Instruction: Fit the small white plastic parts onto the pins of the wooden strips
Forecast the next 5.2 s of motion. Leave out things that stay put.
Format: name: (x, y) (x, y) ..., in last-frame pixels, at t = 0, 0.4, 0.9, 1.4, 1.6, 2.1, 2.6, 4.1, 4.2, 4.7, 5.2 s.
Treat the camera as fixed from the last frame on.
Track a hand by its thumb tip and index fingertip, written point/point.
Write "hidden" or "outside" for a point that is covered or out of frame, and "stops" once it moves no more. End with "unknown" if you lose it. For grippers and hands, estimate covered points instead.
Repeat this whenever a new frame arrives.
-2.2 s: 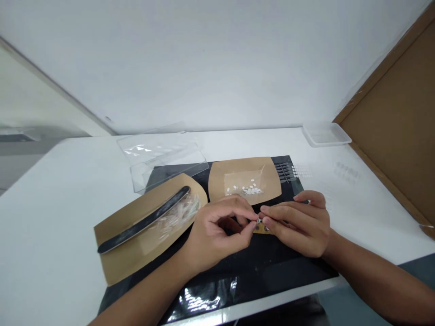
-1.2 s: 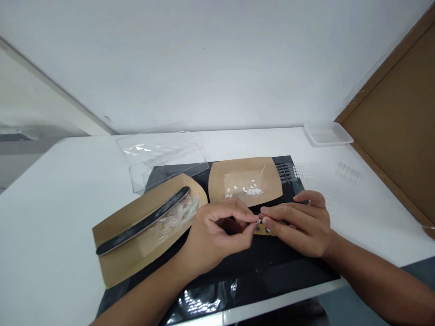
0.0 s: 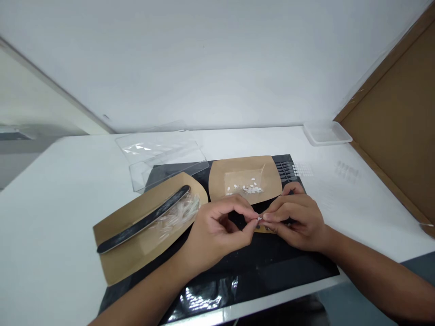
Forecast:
small metal pin with white tip: (260, 220) (261, 229) (261, 229) (262, 224) (263, 225) (263, 222) (261, 220) hidden hidden hidden (259, 223)
left hand: (258, 224)/(259, 221) (258, 234)/(258, 231) (258, 236)/(257, 234) (255, 229)/(261, 229) (256, 229)/(264, 231) (256, 227)/(268, 226) (257, 224)/(263, 226) (255, 230)/(256, 236) (255, 230)/(257, 235) (257, 231)/(262, 231) (258, 226)/(260, 225)
right hand: (262, 221)/(269, 224) (263, 231)/(269, 231) (264, 229)/(269, 232) (264, 227)/(272, 229) (265, 227)/(274, 230) (266, 226)/(270, 228) (263, 225)/(267, 225) (268, 206)/(268, 203) (267, 208)/(268, 204) (274, 194)/(260, 196) (264, 213)/(267, 208)

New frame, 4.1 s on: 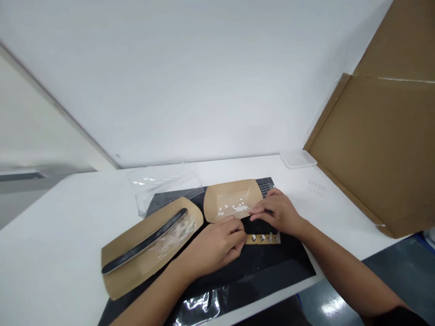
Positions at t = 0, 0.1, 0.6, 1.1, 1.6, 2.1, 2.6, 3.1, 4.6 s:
left hand: (242, 239)/(244, 245) (242, 239)/(244, 245) (244, 241)/(248, 241) (245, 237)/(247, 237) (239, 224)/(246, 221) (245, 228)/(234, 188) (199, 204)/(212, 188) (200, 203)/(211, 182) (224, 218)/(240, 198)
right hand: (251, 216)/(251, 215) (250, 218)/(252, 216) (256, 209)/(245, 211) (248, 222)/(251, 219) (261, 199)/(248, 192) (237, 169)/(201, 188) (226, 175)/(189, 205) (220, 184)/(216, 198) (235, 171)/(236, 182)

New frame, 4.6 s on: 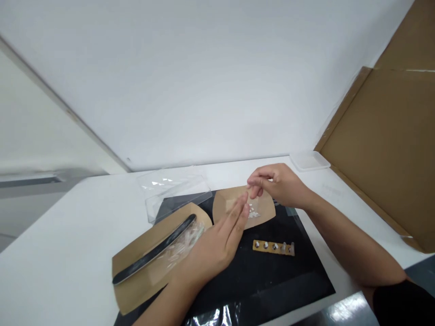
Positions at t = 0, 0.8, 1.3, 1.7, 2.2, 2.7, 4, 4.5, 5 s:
left hand: (236, 228)/(253, 208) (231, 231)/(238, 215) (230, 228)/(235, 215) (237, 221)/(236, 207) (232, 215)/(231, 211) (233, 218)/(244, 206) (239, 229)/(256, 211) (234, 222)/(244, 205) (229, 230)/(247, 211)
right hand: (247, 178)/(248, 190) (242, 203)/(246, 207) (243, 206)/(246, 207) (236, 212)/(238, 212) (233, 212)/(222, 230) (245, 202)/(230, 225) (257, 232)/(256, 240) (240, 234)/(244, 241) (251, 236)/(241, 236)

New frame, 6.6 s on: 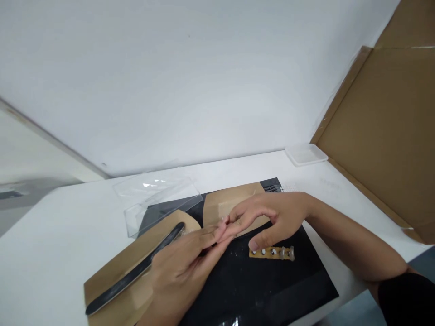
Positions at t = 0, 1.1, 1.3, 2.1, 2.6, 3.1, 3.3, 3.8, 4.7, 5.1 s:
left hand: (226, 237)/(227, 231) (228, 239)/(234, 230) (237, 246)/(238, 240) (219, 238)/(233, 222) (210, 221)/(216, 214) (213, 222)/(221, 212) (210, 226)/(224, 204) (221, 224)/(222, 223) (209, 225)/(219, 207) (202, 223)/(195, 194)
right hand: (250, 256)/(219, 256) (247, 244)/(235, 248) (238, 249)/(239, 249) (252, 248)/(228, 248) (252, 223)/(241, 214) (238, 211)/(242, 211) (236, 206)/(239, 209) (238, 216)/(242, 211) (253, 197)/(223, 208) (247, 216)/(216, 198)

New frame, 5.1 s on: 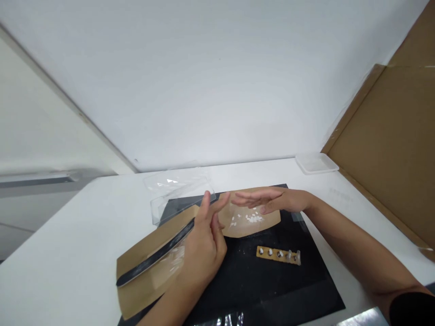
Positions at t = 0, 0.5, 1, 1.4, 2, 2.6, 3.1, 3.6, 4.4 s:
left hand: (218, 217)/(216, 189) (239, 221)/(246, 195) (228, 225)/(220, 199) (246, 222)/(242, 191) (236, 222)/(243, 209) (244, 226)/(247, 230) (232, 228)/(257, 215) (256, 243)/(267, 238) (227, 229)/(257, 215)
right hand: (259, 213)/(232, 195) (253, 176)/(231, 206) (255, 205)/(235, 187) (244, 185)/(230, 187) (246, 189)/(237, 194) (243, 200)/(248, 205) (265, 190)/(260, 181) (298, 213)/(299, 206) (299, 208)/(287, 206)

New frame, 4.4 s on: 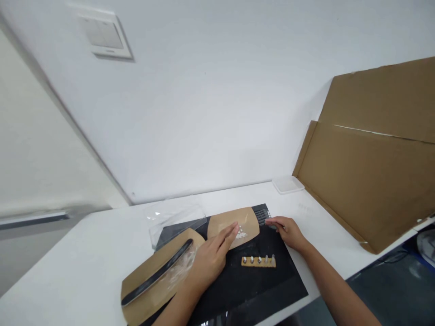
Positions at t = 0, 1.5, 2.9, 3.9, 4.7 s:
clear plastic rack of tips: (307, 210) (307, 210) (307, 210) (298, 227) (247, 230)
left hand: (217, 243)/(239, 227) (229, 258)/(245, 255) (239, 261)/(249, 256) (238, 254)/(248, 245) (237, 243)/(234, 234)
right hand: (273, 222)/(265, 222) (286, 262)/(276, 245) (298, 256)/(297, 245) (313, 241)/(312, 238) (254, 225)/(255, 222)

